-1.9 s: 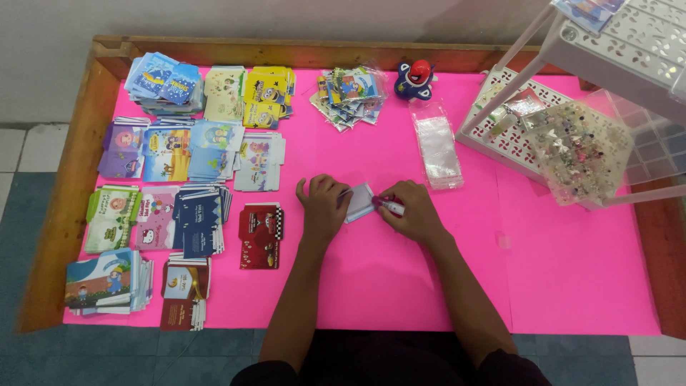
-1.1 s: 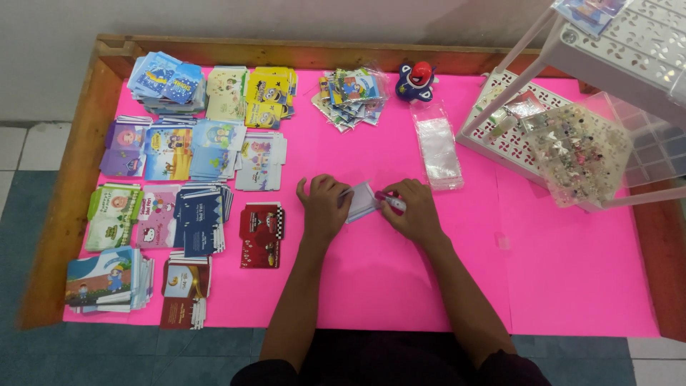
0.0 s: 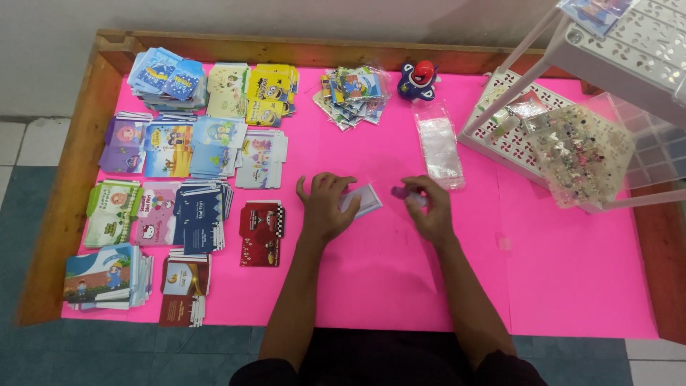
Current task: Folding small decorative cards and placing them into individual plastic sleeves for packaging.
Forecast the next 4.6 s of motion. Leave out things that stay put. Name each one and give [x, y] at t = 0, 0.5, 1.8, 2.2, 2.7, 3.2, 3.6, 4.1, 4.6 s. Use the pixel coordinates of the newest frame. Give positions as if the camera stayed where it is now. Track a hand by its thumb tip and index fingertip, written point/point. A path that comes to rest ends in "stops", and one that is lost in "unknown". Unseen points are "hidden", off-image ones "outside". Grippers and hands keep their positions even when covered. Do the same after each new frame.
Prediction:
light blue cartoon card envelope: [361, 200] [366, 203] [361, 206] [357, 203] [362, 201] [365, 190] [369, 198] [375, 195] [367, 188]
purple and white glue stick: [408, 195] [491, 166] [486, 169] stops
left hand: [359, 197]/[356, 183] [370, 209]/[369, 205] [367, 213]/[370, 202] [353, 215]/[354, 197] [358, 212]/[358, 206] [371, 201]/[369, 207] [367, 202]/[365, 214] [375, 204]/[364, 215] [367, 197]/[361, 208]
right hand: [405, 198]/[402, 181] [487, 168]/[496, 160] [374, 209]/[367, 190] [374, 212]/[368, 188] [373, 209]/[374, 189] [363, 210]/[368, 203] [381, 196]/[382, 180] [387, 192]/[389, 199] [426, 181]/[438, 170]

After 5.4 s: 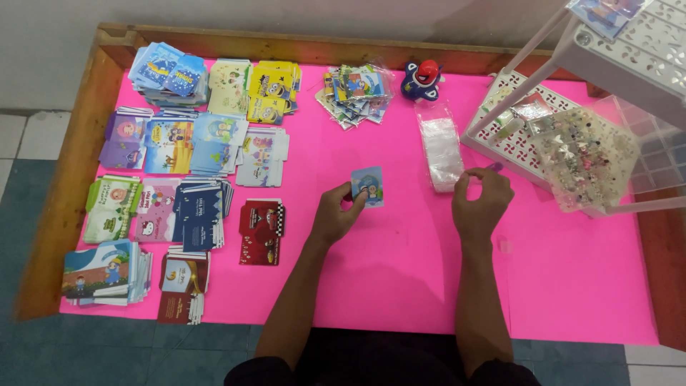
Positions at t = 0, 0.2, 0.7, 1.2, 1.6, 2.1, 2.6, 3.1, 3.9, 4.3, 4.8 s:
light blue cartoon card envelope: [368, 188] [375, 196] [395, 217] [388, 197] [390, 217] [384, 218] [380, 222] [389, 214] [404, 184] [403, 182] [394, 189]
clear plastic sleeve: [443, 153] [444, 165] [402, 200] [387, 191] [379, 190] [360, 189] [375, 196] [375, 198] [387, 216] stops
left hand: [365, 195]/[360, 206] [372, 204]/[366, 210] [390, 224]/[384, 226] [379, 204]/[379, 206] [374, 197]/[376, 195] [366, 199]/[367, 175] [373, 198]/[376, 198] [373, 198]/[375, 198] [386, 211]/[385, 208] [384, 211]/[384, 207] [382, 207]/[380, 209]
right hand: [464, 176]/[466, 173] [451, 175]/[449, 173] [404, 192]/[404, 172] [396, 198]/[398, 196] [395, 216]/[397, 215] [389, 218]/[390, 215] [392, 222]/[390, 217] [397, 214]/[396, 212] [412, 186]/[410, 191] [411, 186]/[409, 189] [401, 191]/[402, 191]

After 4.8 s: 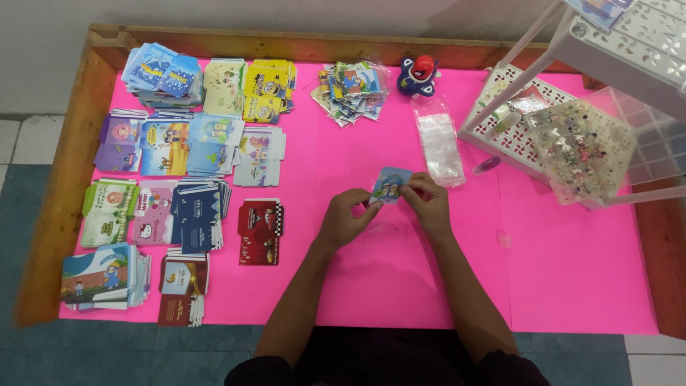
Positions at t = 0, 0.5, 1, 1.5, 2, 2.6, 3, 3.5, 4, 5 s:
light blue cartoon card envelope: [390, 187] [389, 190] [381, 209] [374, 213] [371, 210] [394, 187] [382, 194] [377, 190] [391, 167] [356, 85]
clear plastic sleeve: [384, 211] [383, 209] [379, 210] [375, 209] [372, 203] [397, 180] [383, 187] [379, 184] [392, 162] [360, 83]
left hand: [378, 204]/[376, 207] [379, 205]/[375, 212] [381, 204]/[377, 212] [378, 202]/[381, 198] [369, 195]/[373, 184] [348, 184]/[352, 183] [365, 195]/[366, 193] stops
right hand: [397, 188]/[398, 189] [408, 184]/[408, 169] [388, 199]/[389, 190] [384, 202]/[384, 196] [380, 210]/[381, 199] [406, 185]/[407, 187] [393, 194]/[395, 192] [394, 194]/[393, 190] [404, 178]/[404, 176] [379, 146]/[373, 141]

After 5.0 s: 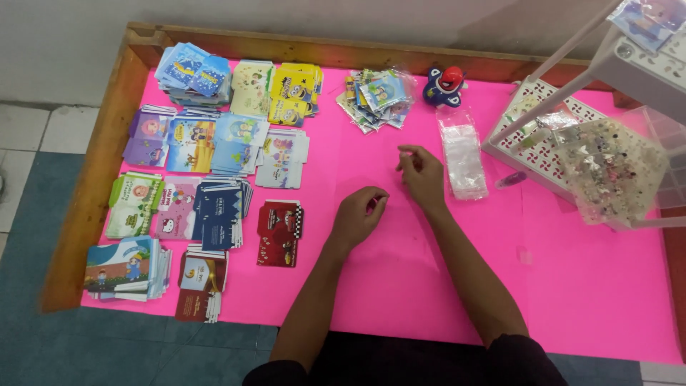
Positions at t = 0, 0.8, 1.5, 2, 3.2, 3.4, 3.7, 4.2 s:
green and white card envelope: [133, 205] [133, 205] [133, 205] [133, 205] [133, 205] [140, 199] [139, 201] [143, 180]
left hand: [383, 200]/[386, 198] [387, 198]/[390, 194] [380, 194]/[384, 190] [220, 171]/[213, 159] [137, 190]/[139, 202] [133, 192]/[136, 198] [115, 196]/[119, 202] [110, 184]/[112, 181]
right hand: [405, 155]/[399, 149] [413, 195]/[405, 189] [406, 195]/[399, 189] stops

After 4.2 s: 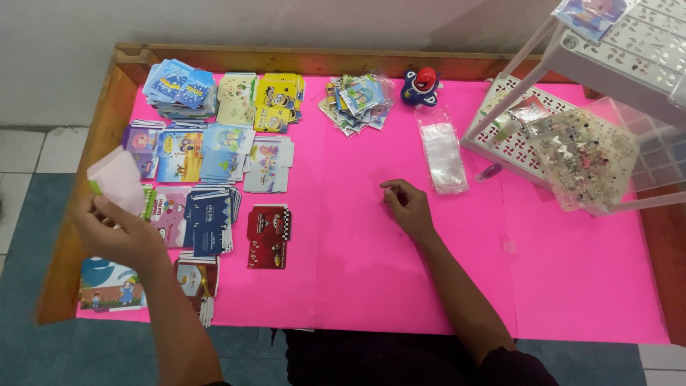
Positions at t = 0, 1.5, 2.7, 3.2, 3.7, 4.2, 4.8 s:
green and white card envelope: [117, 184] [362, 180] [374, 185] [374, 185] [367, 183] [380, 187] [381, 188]
left hand: [96, 196]/[98, 194] [374, 209]/[376, 202] [370, 210]/[371, 205] [362, 210]/[368, 206] [364, 212]/[373, 212] [368, 213]/[363, 212] [364, 205]/[358, 193]
right hand: [386, 195]/[381, 187] [396, 205]/[383, 187] [385, 209]/[383, 201] [399, 208]/[385, 201] [402, 206]/[379, 188] [380, 210]/[378, 208] [380, 207]/[376, 199]

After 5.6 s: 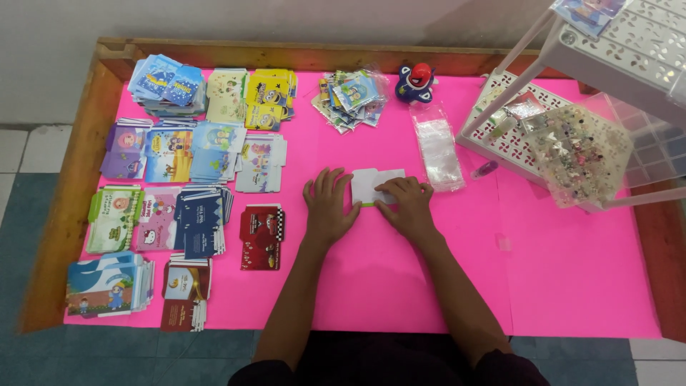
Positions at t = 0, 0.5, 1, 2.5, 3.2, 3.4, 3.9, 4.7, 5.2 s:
green and white card envelope: [377, 187] [376, 186] [377, 186] [378, 183] [368, 184] stops
left hand: [359, 203]/[352, 178] [357, 202]/[351, 176] [358, 200]/[357, 189] [361, 201]/[358, 190] [361, 200]/[356, 191] [360, 201]/[355, 194] [358, 199]/[356, 197] [362, 199]/[356, 187] [365, 197]/[354, 190]
right hand: [378, 202]/[377, 190] [373, 201]/[375, 190] [371, 201]/[376, 191] [387, 193]/[403, 173] [379, 197]/[384, 169] [369, 208]/[366, 183] [366, 205]/[363, 184] [363, 213]/[362, 183] [376, 201]/[370, 184]

